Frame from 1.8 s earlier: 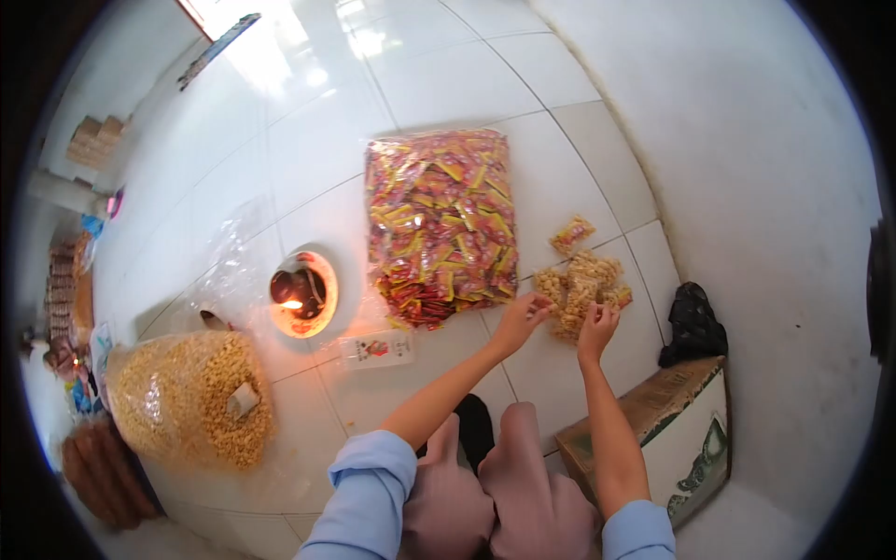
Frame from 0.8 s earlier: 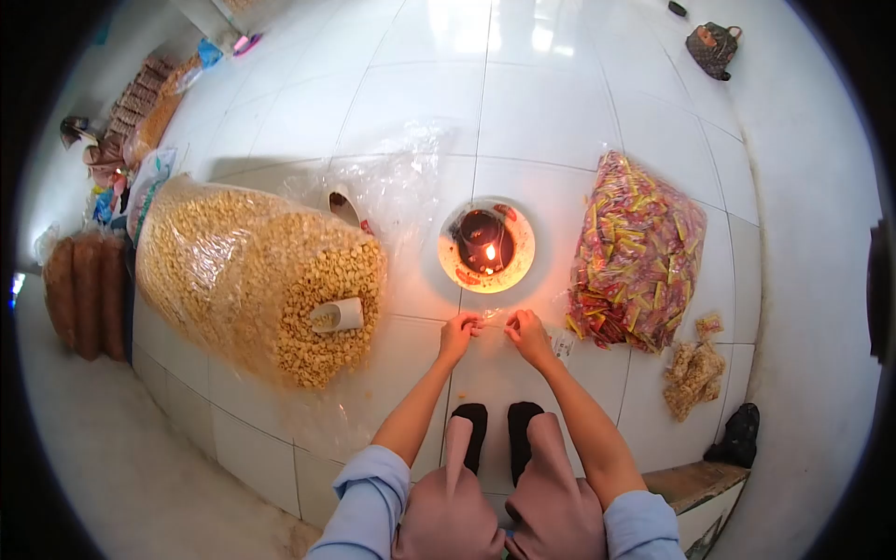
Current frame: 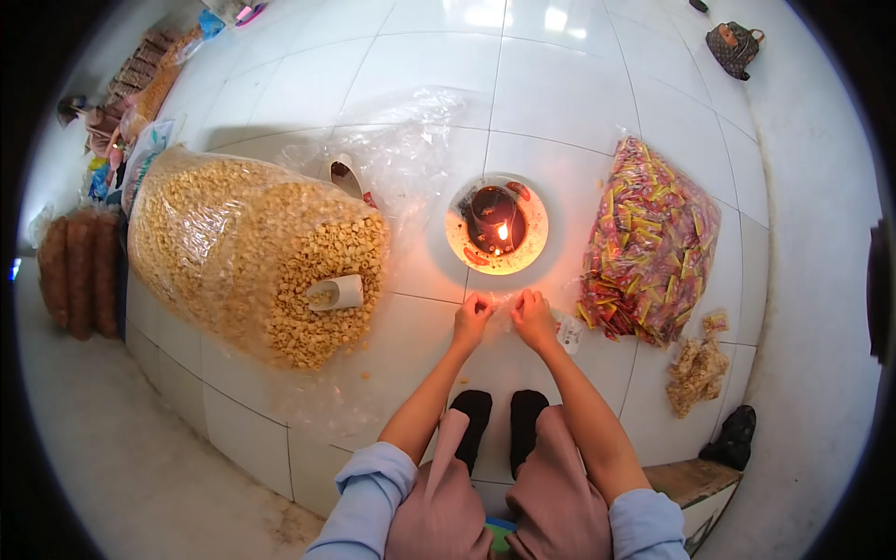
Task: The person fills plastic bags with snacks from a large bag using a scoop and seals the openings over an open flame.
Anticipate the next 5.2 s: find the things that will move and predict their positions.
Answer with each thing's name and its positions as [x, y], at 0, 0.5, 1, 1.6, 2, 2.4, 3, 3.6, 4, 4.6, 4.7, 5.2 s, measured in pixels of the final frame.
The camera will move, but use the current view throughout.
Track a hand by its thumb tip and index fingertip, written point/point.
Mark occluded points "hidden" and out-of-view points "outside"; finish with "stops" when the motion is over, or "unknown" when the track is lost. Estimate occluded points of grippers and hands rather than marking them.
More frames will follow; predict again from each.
small clear plastic bag: [503, 309] [495, 308] [494, 311] [538, 262] [519, 385] [509, 328] [504, 354] [525, 337] [513, 344] [333, 433] [320, 413] [276, 358]
left hand: [494, 306]/[488, 308] [492, 304]/[474, 301] [461, 293]/[459, 299] [392, 261]/[274, 205] [480, 367]/[464, 346] [475, 300]/[446, 290] [464, 344]/[427, 330] [470, 357]/[448, 345] [469, 365]/[441, 334] [380, 443]/[313, 391] [369, 416]/[332, 360] [283, 344]/[272, 338]
right hand: [512, 312]/[520, 304] [500, 303]/[518, 303] [500, 293]/[511, 291] [589, 223]/[619, 206] [567, 347]/[589, 328] [574, 290]/[605, 271] [576, 349]/[547, 319] [605, 328]/[576, 301] [569, 346]/[551, 304] [348, 432]/[322, 397] [320, 429]/[298, 397] [334, 308]/[326, 276]

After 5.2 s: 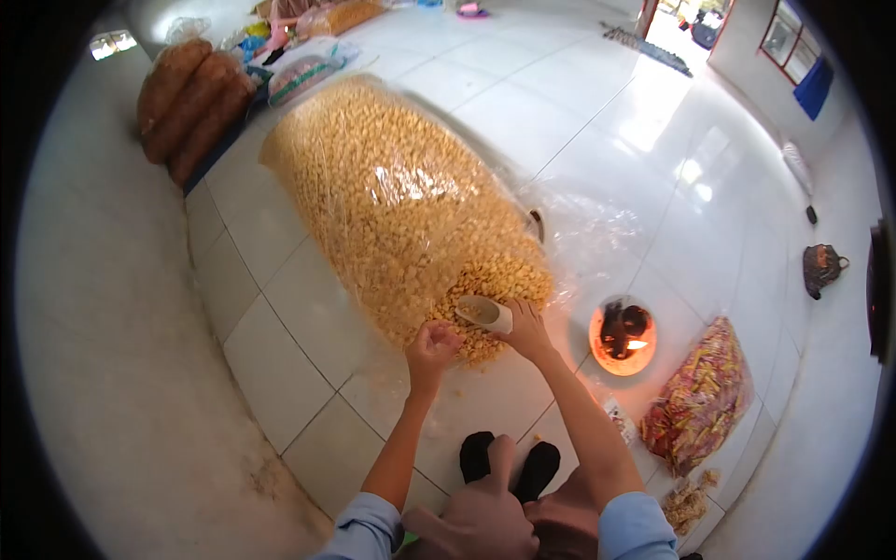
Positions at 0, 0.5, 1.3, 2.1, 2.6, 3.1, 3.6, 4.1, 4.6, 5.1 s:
small clear plastic bag: [442, 340] [448, 329] [466, 305] [482, 284] [482, 286] [471, 290] [484, 284] [488, 290] [496, 295] [496, 292]
white plastic scoop: [484, 314] [519, 312] [514, 286] [519, 273] [510, 272] [518, 293] [499, 302] stops
left hand: [462, 334]/[450, 322] [462, 326]/[450, 319] [480, 303]/[468, 290] [486, 284]/[479, 258] [486, 293]/[479, 260] [478, 281]/[463, 258] [489, 288]/[472, 259] [494, 291]/[480, 261] [487, 298]/[497, 286] [517, 315]/[496, 268]
right hand: [497, 328]/[509, 300] [531, 326]/[532, 293] [528, 307]/[532, 270] [547, 290]/[539, 251] [542, 290]/[531, 249] [525, 319]/[531, 286] [499, 286]/[501, 279] [500, 292]/[498, 289] [521, 306]/[515, 304] [514, 302]/[506, 297]

